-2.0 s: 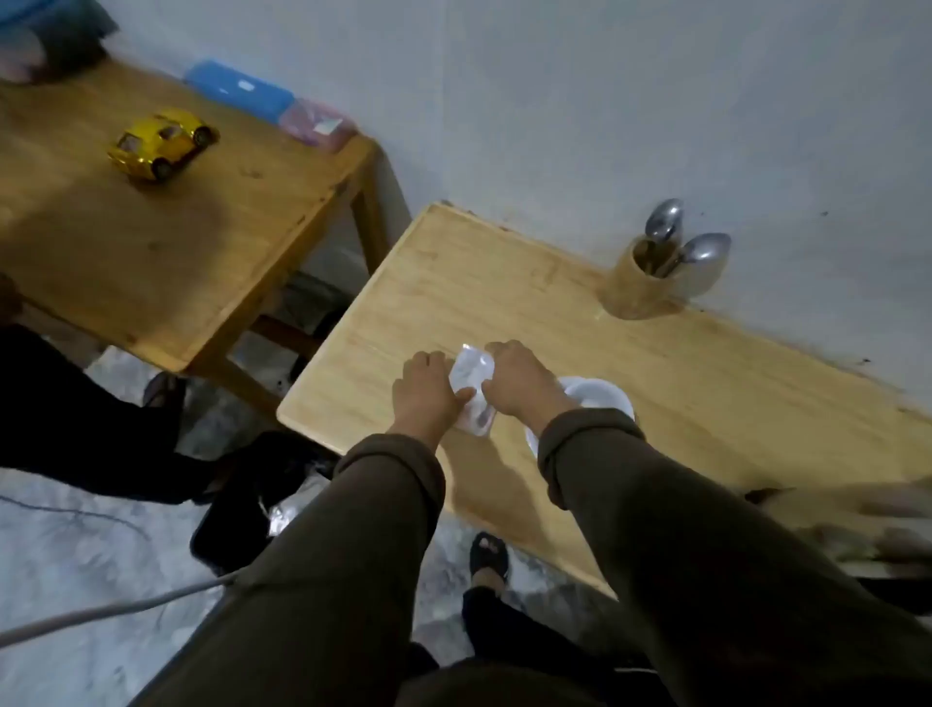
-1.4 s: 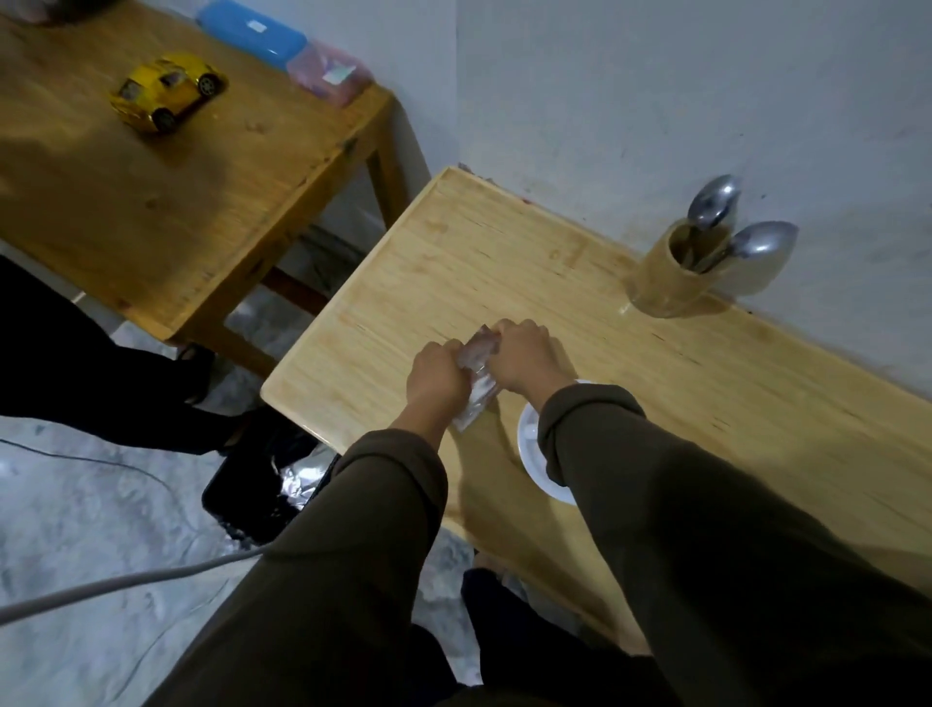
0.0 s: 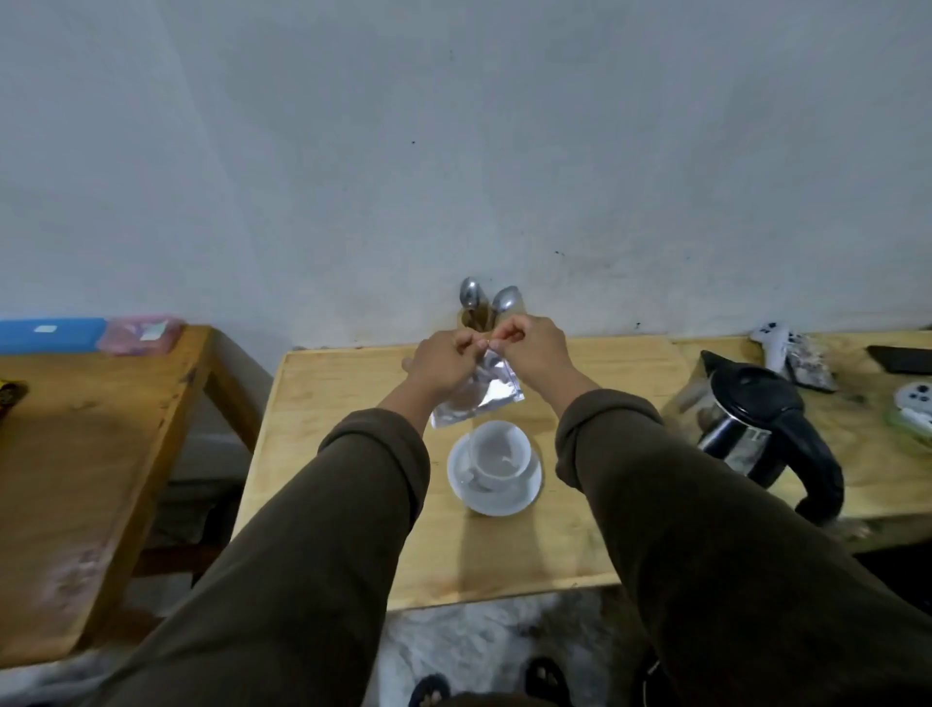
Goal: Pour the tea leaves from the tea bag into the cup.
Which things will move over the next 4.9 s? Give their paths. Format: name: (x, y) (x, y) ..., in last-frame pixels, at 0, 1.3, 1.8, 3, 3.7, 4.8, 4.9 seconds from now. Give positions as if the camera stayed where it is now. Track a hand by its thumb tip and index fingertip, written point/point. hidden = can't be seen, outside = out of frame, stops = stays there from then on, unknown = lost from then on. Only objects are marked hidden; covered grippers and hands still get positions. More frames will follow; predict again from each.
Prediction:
silver foil tea sachet: (481, 385) (480, 416) (487, 459) (495, 423) (498, 419) stops
left hand: (481, 339)/(486, 361) (473, 371)/(479, 389) (471, 422)/(469, 433) (473, 389)/(475, 416) (479, 381)/(482, 422) (484, 376)/(495, 424) (486, 378)/(496, 425)
right hand: (492, 344)/(491, 341) (536, 388)/(541, 394) (531, 457)/(506, 436) (525, 432)/(538, 445) (515, 431)/(529, 437) (515, 429)/(523, 423) (515, 430)/(523, 426)

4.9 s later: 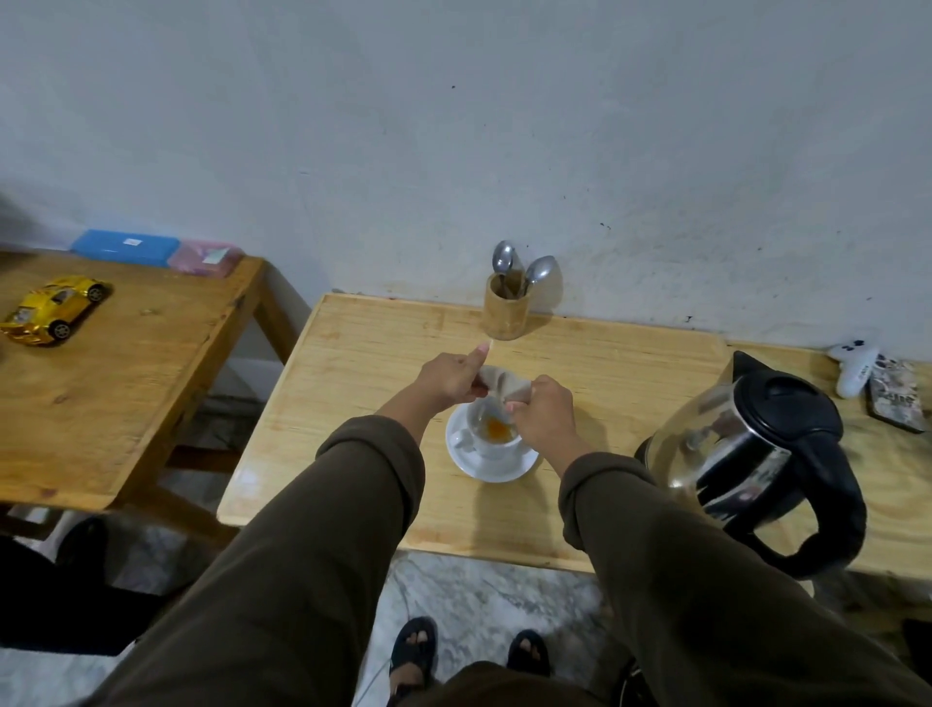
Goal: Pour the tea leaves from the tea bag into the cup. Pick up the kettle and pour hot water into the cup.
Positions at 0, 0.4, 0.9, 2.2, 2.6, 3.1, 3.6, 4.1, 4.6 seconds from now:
silver foil tea sachet: (504, 385) (507, 391) (498, 384) (433, 413) (414, 451) (404, 445) stops
steel electric kettle with black handle: (753, 455) (753, 455) (753, 455) (753, 455) (753, 455) (753, 455) (753, 455) (740, 458) (682, 418)
left hand: (488, 342)/(491, 391) (519, 361)/(495, 393) (491, 393)/(477, 403) (394, 425)/(393, 408) (386, 457)/(392, 445) (468, 463)/(465, 430) (518, 482)/(495, 469) (513, 488)/(504, 487) (510, 478)/(454, 445)
right hand: (512, 401)/(523, 399) (509, 406)/(532, 412) (514, 397)/(528, 395) (453, 430)/(445, 417) (472, 474)/(473, 435) (509, 478)/(515, 434) (726, 475)/(729, 431) (805, 500)/(822, 489) (777, 417)/(770, 397)

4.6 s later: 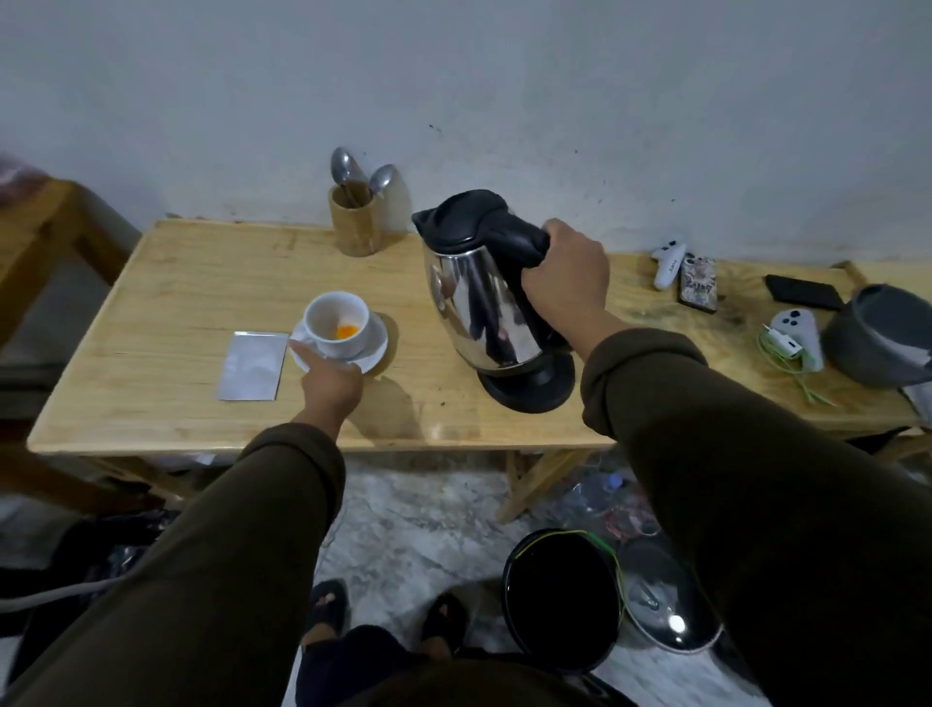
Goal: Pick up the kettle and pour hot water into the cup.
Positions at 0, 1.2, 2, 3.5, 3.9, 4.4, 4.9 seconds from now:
steel electric kettle with black handle: (488, 289) (428, 331) (428, 331) (424, 326) (420, 322) (421, 325) (479, 310)
left hand: (348, 368)/(289, 344) (310, 336)/(313, 353) (309, 336)/(315, 354) (312, 336)/(315, 353) (314, 337)/(320, 352) (306, 333)/(305, 351) (333, 365)/(308, 358)
right hand: (540, 262)/(539, 249) (418, 255)/(414, 247) (409, 251)/(407, 242) (399, 236)/(397, 236) (392, 238)/(389, 235) (405, 244)/(402, 234) (520, 271)/(520, 254)

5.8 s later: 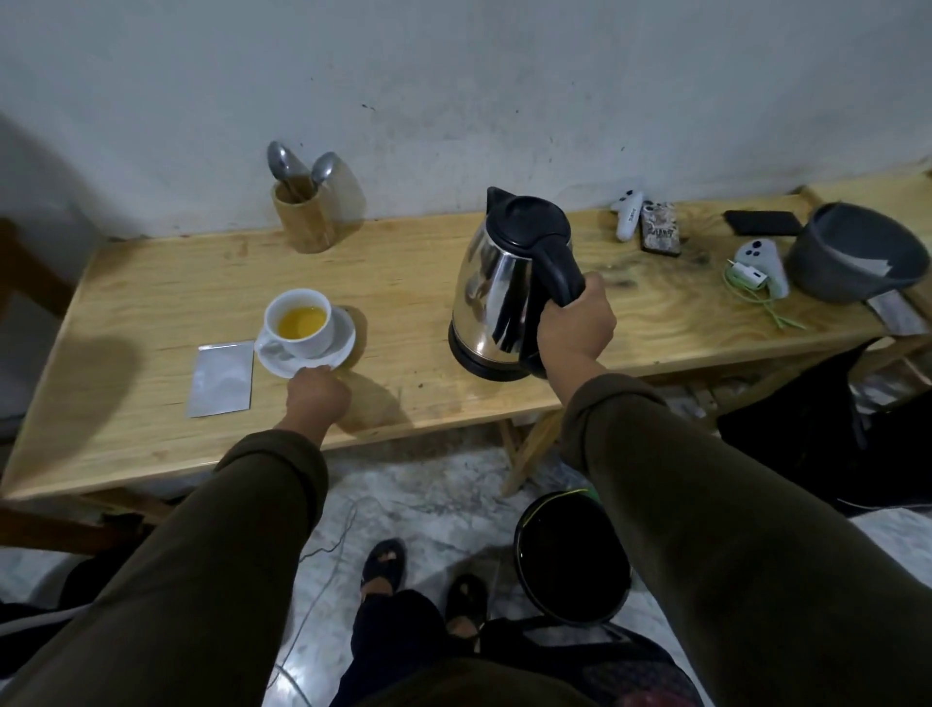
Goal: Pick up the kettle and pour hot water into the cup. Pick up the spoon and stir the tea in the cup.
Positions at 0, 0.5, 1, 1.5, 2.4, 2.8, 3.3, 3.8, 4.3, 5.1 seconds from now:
steel electric kettle with black handle: (513, 287) (507, 290) (491, 289) (445, 272) stops
metal spoon: (288, 181) (288, 181) (288, 181) (288, 181) (288, 179) (284, 180) (278, 182) (233, 132) (275, 256) (296, 315)
left hand: (327, 380)/(330, 383) (329, 381)/(331, 385) (327, 369)/(322, 368) (261, 351)/(243, 357) (269, 332)/(276, 354) (268, 329)/(273, 350) (268, 332)/(274, 354) (262, 332)/(268, 352) (261, 340)/(265, 357) (253, 338)/(257, 343)
right hand: (559, 304)/(569, 289) (545, 308)/(557, 291) (514, 319)/(578, 289) (349, 286)/(375, 255) (284, 187)/(291, 196) unknown

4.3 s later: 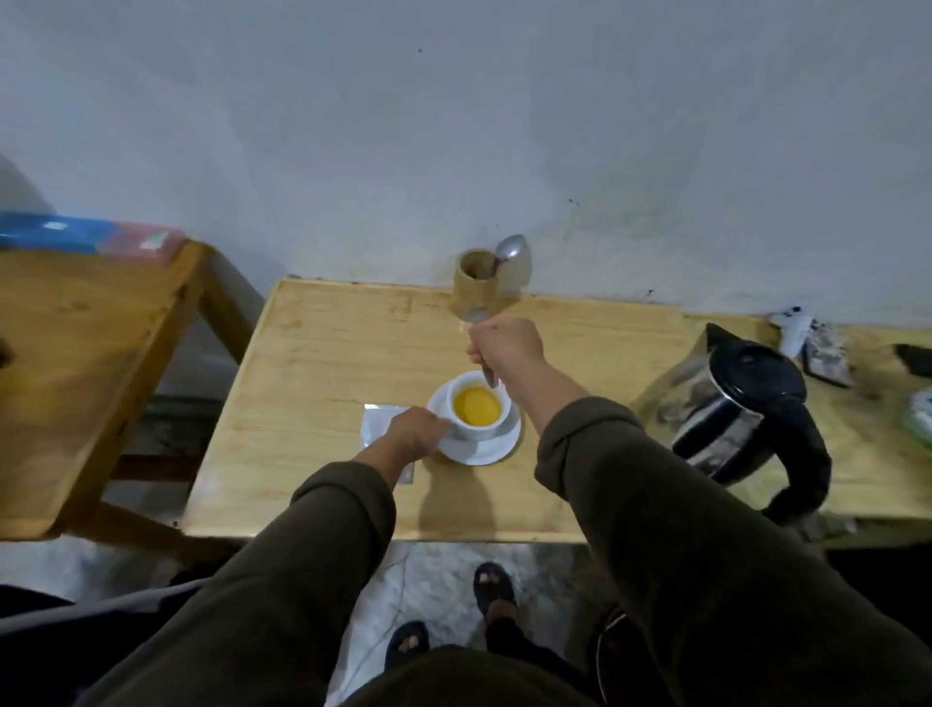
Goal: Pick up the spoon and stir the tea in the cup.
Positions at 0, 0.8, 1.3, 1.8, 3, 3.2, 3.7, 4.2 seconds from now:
metal spoon: (484, 347) (488, 407) (496, 385) (486, 393) (495, 387) stops
left hand: (443, 420)/(434, 433) (437, 418)/(429, 417) stops
right hand: (479, 335)/(467, 348) (485, 399)/(489, 403) (488, 364)/(492, 379) (496, 371)/(484, 386) (507, 368)/(494, 378) stops

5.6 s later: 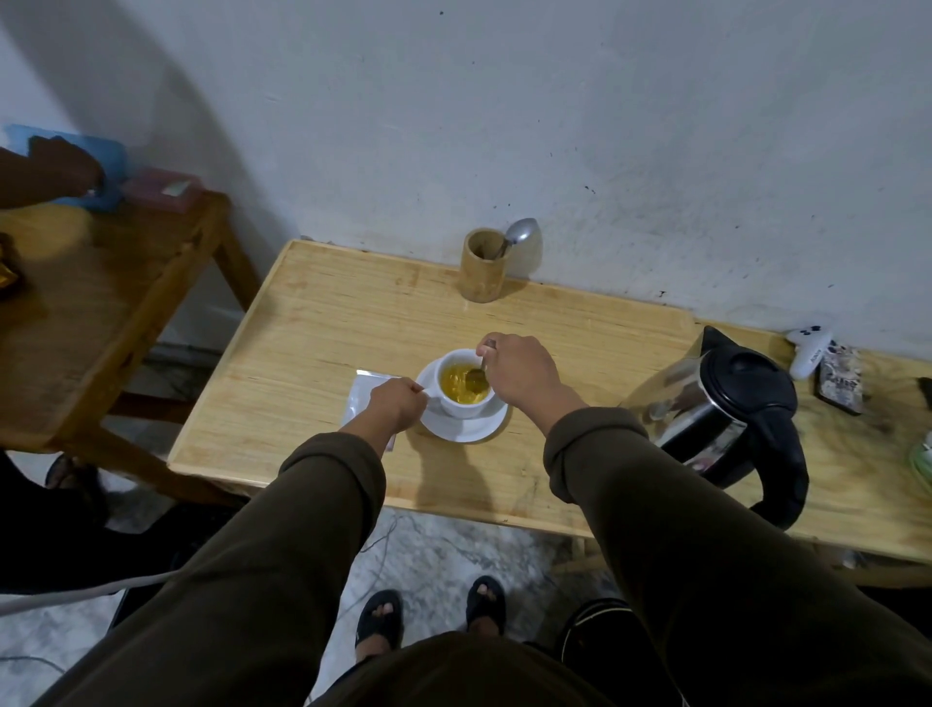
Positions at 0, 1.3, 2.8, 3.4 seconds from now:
metal spoon: (484, 361) (473, 367) (507, 450) (539, 433)
left hand: (419, 391)/(414, 388) (417, 391)/(412, 388) (425, 390)/(419, 395) (445, 430)/(424, 401)
right hand: (491, 349)/(479, 354) (477, 353)/(463, 360) (516, 492)/(516, 491) (544, 469)/(540, 464)

